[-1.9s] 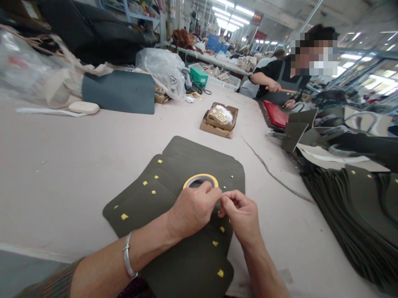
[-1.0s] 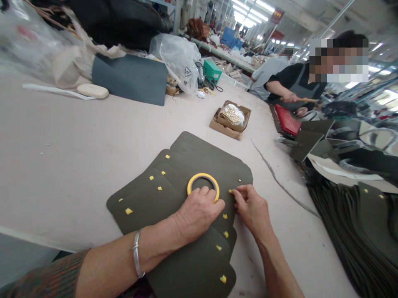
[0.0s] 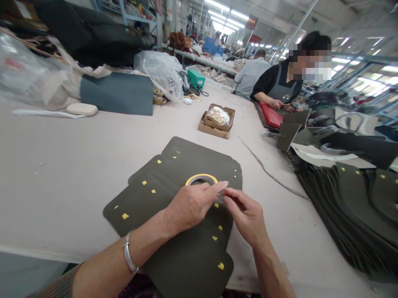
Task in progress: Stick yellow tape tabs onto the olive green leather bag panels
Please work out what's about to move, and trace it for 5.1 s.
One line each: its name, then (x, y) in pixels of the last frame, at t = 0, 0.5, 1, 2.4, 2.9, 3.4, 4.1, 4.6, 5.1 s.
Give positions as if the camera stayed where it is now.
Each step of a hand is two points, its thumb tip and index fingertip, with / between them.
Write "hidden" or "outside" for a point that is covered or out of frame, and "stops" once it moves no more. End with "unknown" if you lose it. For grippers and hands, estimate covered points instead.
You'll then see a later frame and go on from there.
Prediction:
yellow tape roll: (202, 185) (205, 187) (203, 180) (200, 184) (201, 182) (210, 187) (216, 184) (208, 186) (205, 187)
yellow tape tab: hidden hidden (233, 198) (228, 212) (227, 210) hidden hidden hidden hidden
left hand: (216, 198)/(225, 185) (220, 197)/(219, 199) (215, 193)/(216, 194) (213, 199)/(213, 199) (215, 197)/(215, 198) (222, 202)/(233, 184) (229, 200)/(227, 203) (221, 203)/(220, 204) (216, 202)/(217, 205)
right hand: (226, 198)/(222, 192) (229, 200)/(224, 201) (235, 199)/(234, 199) (233, 214)/(233, 216) (229, 212)/(229, 218) (232, 205)/(227, 199) (235, 193)/(234, 197) (231, 194)/(228, 196) (234, 198)/(232, 199)

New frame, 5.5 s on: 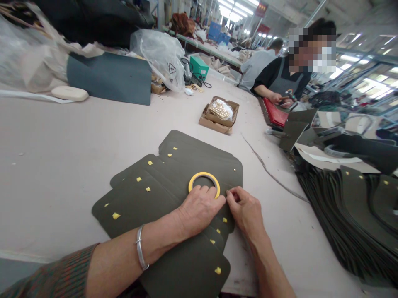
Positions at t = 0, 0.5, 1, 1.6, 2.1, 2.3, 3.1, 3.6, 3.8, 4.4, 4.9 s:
yellow tape roll: (204, 187) (211, 184) (218, 188) (220, 178) (214, 182) (213, 181) (212, 182) (214, 176) (215, 178) (221, 178) (217, 169)
yellow tape tab: (226, 195) (228, 208) hidden hidden hidden hidden hidden hidden hidden hidden hidden
yellow tape tab: hidden hidden hidden (240, 192) (236, 194) (234, 194) stops
left hand: (215, 203)/(218, 204) (224, 199)/(235, 185) (229, 203)/(235, 197) (236, 196)/(232, 198) (224, 199)/(223, 201) (225, 200)/(223, 201) (224, 197)/(223, 198) (224, 190)/(225, 191) (228, 189)/(231, 186) (232, 195)/(239, 185) (232, 184)/(228, 188)
right hand: (230, 194)/(228, 198) (237, 201)/(234, 197) (238, 205)/(233, 207) (240, 193)/(239, 196) (239, 193)/(238, 198) (236, 193)/(235, 197) (235, 192)/(234, 195) (232, 194)/(235, 202) (239, 193)/(238, 201) (240, 197)/(234, 197) (235, 180)/(233, 182)

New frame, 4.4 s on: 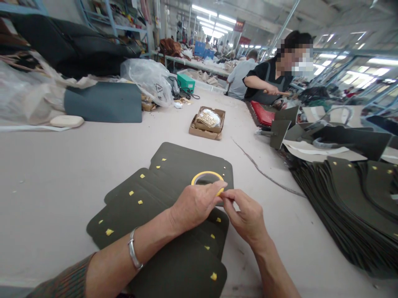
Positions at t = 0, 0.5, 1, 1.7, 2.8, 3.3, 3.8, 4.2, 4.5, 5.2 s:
yellow tape roll: (208, 183) (204, 174) (200, 178) (198, 178) (202, 179) (205, 180) (208, 180) (200, 176) stops
left hand: (219, 198)/(225, 187) (218, 187)/(216, 191) (211, 190)/(211, 192) (210, 190)/(211, 193) (214, 190)/(222, 182) (215, 193)/(218, 193) (219, 193)/(217, 197) (211, 189)/(211, 190) stops
right hand: (227, 199)/(221, 200) (222, 182)/(222, 186) (223, 174)/(225, 179) (224, 177)/(224, 180) (226, 191)/(223, 187) (225, 196)/(220, 198) (227, 186)/(227, 189) (226, 183)/(226, 188) (227, 184)/(226, 189) (229, 183)/(231, 183)

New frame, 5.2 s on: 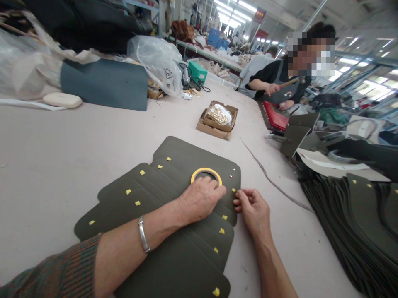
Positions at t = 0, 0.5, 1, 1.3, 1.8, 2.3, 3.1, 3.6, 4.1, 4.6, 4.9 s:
yellow tape roll: (206, 180) (210, 180) (213, 186) (213, 187) (210, 185) (208, 188) (207, 186) (211, 182) (217, 189) (210, 184) (215, 171)
yellow tape tab: hidden hidden hidden (230, 202) (235, 208) (227, 213) (226, 212) (234, 203) hidden hidden hidden
left hand: (219, 196)/(217, 197) (222, 197)/(225, 196) (226, 205)/(232, 192) (225, 203)/(227, 203) (223, 203)/(222, 204) (218, 205)/(218, 206) (222, 205)/(220, 205) (223, 195)/(227, 195) (229, 207)/(237, 195) (227, 198)/(227, 198) (229, 187)/(227, 187)
right hand: (238, 190)/(238, 189) (232, 186)/(231, 186) (232, 205)/(226, 201) (234, 205)/(229, 206) (235, 205)/(233, 207) (230, 212)/(227, 214) (228, 211)/(227, 216) (231, 210)/(231, 220) (234, 206)/(230, 207) (234, 199)/(232, 200) (244, 183)/(242, 187)

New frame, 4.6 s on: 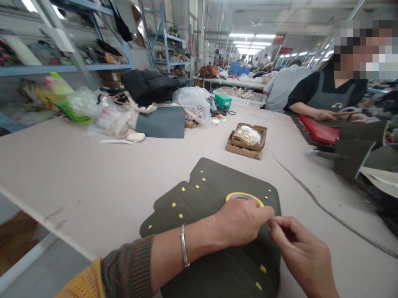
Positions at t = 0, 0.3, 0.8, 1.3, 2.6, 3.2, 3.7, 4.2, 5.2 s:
yellow tape roll: (245, 204) (249, 191) (242, 195) (240, 195) (245, 196) (246, 196) (244, 194) (241, 197) (245, 194)
yellow tape tab: hidden (284, 215) (276, 210) (266, 223) hidden hidden hidden hidden hidden
yellow tape tab: hidden hidden hidden hidden hidden (268, 210) (269, 209) (266, 210) (266, 227)
left hand: (265, 221)/(265, 221) (266, 208)/(264, 208) (255, 213)/(254, 213) (253, 213)/(253, 213) (260, 212)/(269, 197) (261, 211)/(262, 213) (259, 211)/(258, 213) (253, 214)/(254, 216) (261, 211)/(271, 199)
right hand: (273, 223)/(271, 225) (284, 207)/(283, 211) (278, 207)/(277, 211) (268, 223)/(266, 228) (273, 219)/(269, 213) (271, 216)/(267, 216) (272, 210)/(271, 212) (269, 210)/(271, 206) (272, 214)/(268, 207)

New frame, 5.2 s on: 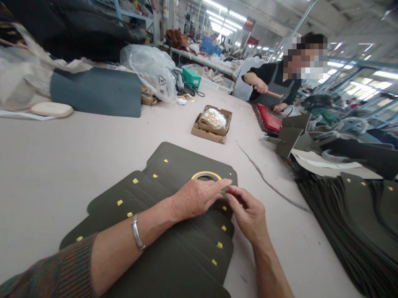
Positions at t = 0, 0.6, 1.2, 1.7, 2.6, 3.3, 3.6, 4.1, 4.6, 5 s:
left hand: (220, 195)/(229, 183) (221, 196)/(222, 198) (216, 198)/(215, 199) (214, 197)/(215, 199) (218, 194)/(221, 194) (221, 198)/(227, 193) (224, 197)/(222, 200) (217, 196)/(216, 197) stops
right hand: (229, 197)/(226, 190) (230, 200)/(225, 202) (236, 195)/(234, 199) (231, 194)/(233, 191) (228, 205)/(231, 217) (230, 199)/(224, 201) (230, 196)/(227, 197) (233, 190)/(231, 193) (234, 189)/(235, 189) (230, 189)/(227, 193)

